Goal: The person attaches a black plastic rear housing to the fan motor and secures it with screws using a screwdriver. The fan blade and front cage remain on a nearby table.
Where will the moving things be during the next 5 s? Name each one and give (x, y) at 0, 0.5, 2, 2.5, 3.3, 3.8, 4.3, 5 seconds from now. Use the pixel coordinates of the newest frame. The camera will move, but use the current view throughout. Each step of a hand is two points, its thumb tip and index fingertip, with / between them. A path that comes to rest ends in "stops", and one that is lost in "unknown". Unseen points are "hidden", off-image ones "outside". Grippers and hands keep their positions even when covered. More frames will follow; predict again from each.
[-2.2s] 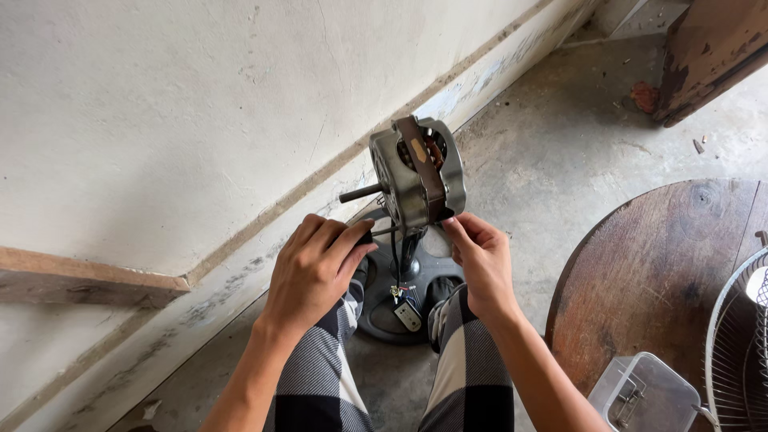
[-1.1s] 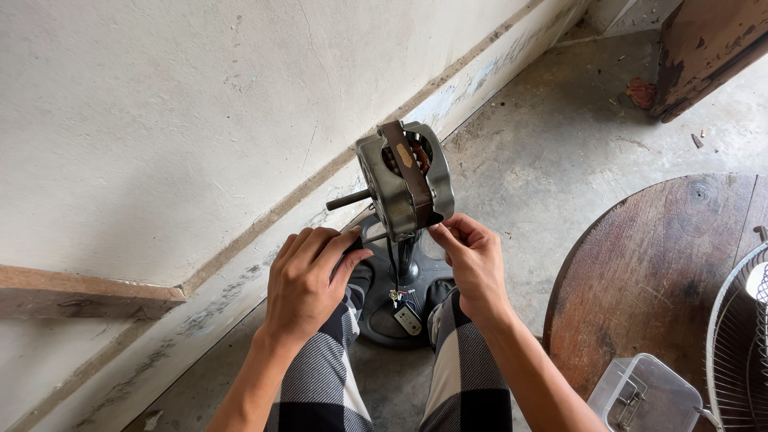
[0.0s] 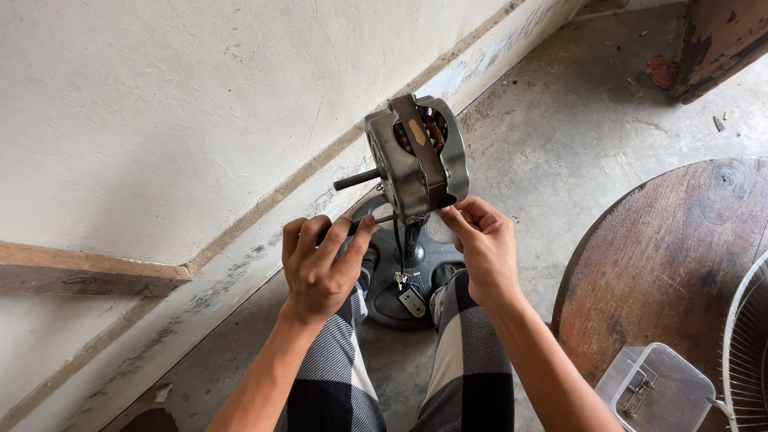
black-handled screwdriver: (358, 227) (368, 225) (370, 223) (366, 221) (362, 223) (374, 222) stops
left hand: (370, 228)/(372, 222) (371, 229)/(368, 218) (380, 225)/(375, 219) (379, 226)/(379, 215) (382, 226)/(380, 213) stops

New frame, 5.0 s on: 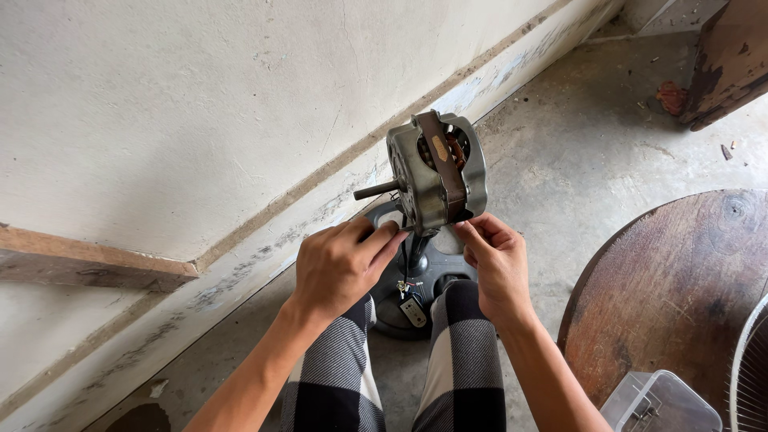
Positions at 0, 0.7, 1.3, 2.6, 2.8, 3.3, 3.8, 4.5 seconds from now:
black-handled screwdriver: (391, 233) (383, 237) (376, 231) (384, 237) (383, 240) (394, 239) (383, 245) (371, 236)
left hand: (399, 239)/(389, 236) (399, 240)/(394, 225) (398, 238)/(385, 219) (387, 242)/(398, 233) (381, 241)/(400, 232) (397, 243)/(392, 234) (396, 253)/(396, 241) (394, 243)/(393, 239)

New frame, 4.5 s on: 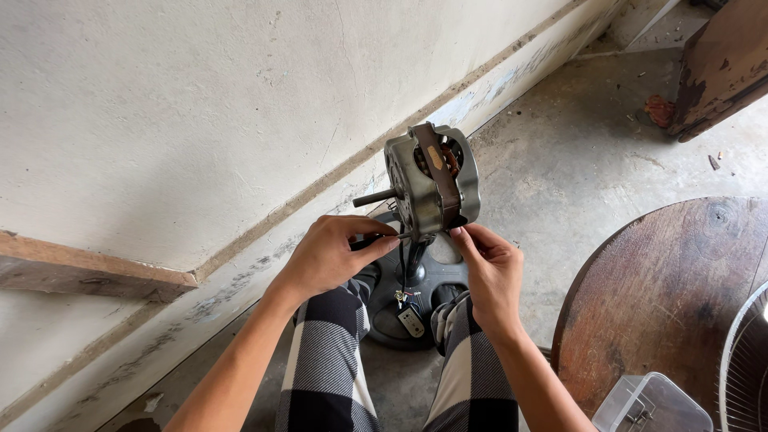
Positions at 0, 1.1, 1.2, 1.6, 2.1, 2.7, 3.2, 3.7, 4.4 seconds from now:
left hand: (392, 247)/(391, 244) (395, 248)/(392, 242) (394, 249)/(395, 241) (394, 247)/(395, 232) (395, 247)/(386, 233) (389, 239)/(397, 248) (396, 242)/(394, 238) (396, 246)/(397, 242) (390, 245)/(392, 227)

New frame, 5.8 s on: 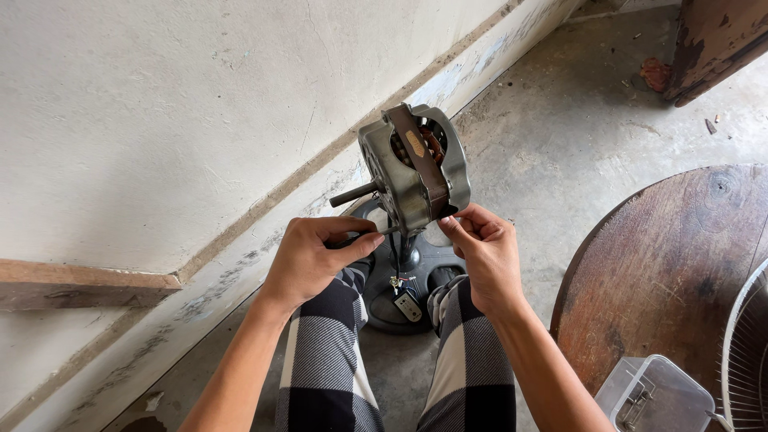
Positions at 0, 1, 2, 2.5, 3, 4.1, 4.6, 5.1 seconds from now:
black-handled screwdriver: (359, 236) (367, 247) (366, 251) (348, 257) (314, 232) (365, 253) (322, 226) (341, 235)
metal fan motor: (414, 167) (416, 170) (411, 170) (413, 169) (414, 170) (407, 179) (405, 179) (399, 182)
left hand: (376, 245)/(375, 235) (381, 247)/(376, 238) (381, 249)/(373, 237) (359, 262)/(351, 249) (319, 235)/(318, 224) (375, 261)/(379, 242) (342, 225)/(333, 219) (392, 291)/(357, 189)
right hand: (441, 219)/(438, 218) (442, 218)/(438, 217) (441, 217)/(440, 222) (446, 215)/(440, 223) (435, 230)/(438, 214) (436, 240)/(462, 200) (416, 260)/(464, 193) (396, 266)/(468, 190)

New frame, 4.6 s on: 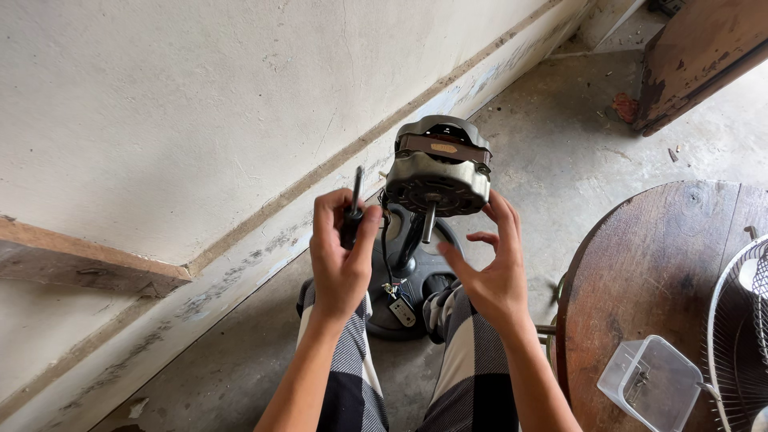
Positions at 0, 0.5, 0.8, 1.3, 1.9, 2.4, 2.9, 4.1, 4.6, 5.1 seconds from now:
black-handled screwdriver: (353, 212) (379, 217) (385, 216) (383, 213) (375, 205) (381, 176) (379, 182) (558, 379) outside outside
metal fan motor: (440, 167) (440, 167) (441, 169) (441, 166) (439, 165) (444, 163) (442, 164) (464, 186) stops
left hand: (374, 212)/(361, 208) (428, 266)/(392, 178) (433, 258)/(393, 180) (428, 265)/(394, 184) (418, 221)/(387, 180) (434, 208)/(398, 130) (432, 213)/(392, 135) (563, 383)/(567, 395) outside outside
right hand: (440, 245)/(486, 185) (422, 250)/(489, 183) (426, 246)/(488, 186) (423, 248)/(486, 180) (431, 245)/(491, 172) (442, 237)/(448, 238) (442, 238)/(447, 240) (638, 425)/(645, 414) outside outside

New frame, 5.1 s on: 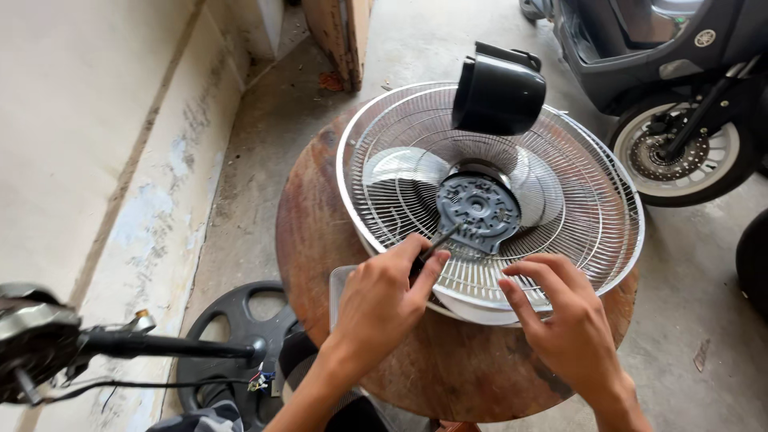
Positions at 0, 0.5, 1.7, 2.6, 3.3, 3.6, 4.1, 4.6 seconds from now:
black-handled screwdriver: (430, 251) (442, 198) (355, 246) outside outside outside outside outside
round black perforated housing plate: (478, 210) (478, 210) (417, 206) (219, 379) (143, 425) (162, 412) outside outside
left hand: (446, 256)/(430, 261) (458, 202)/(437, 206) (393, 242)/(358, 198) (182, 430)/(158, 415) outside outside outside outside
right hand: (505, 286)/(511, 270) (502, 262)/(511, 227) (464, 269)/(486, 215) (258, 390)/(277, 331) (189, 417)/(198, 366) (195, 424)/(189, 394) outside outside

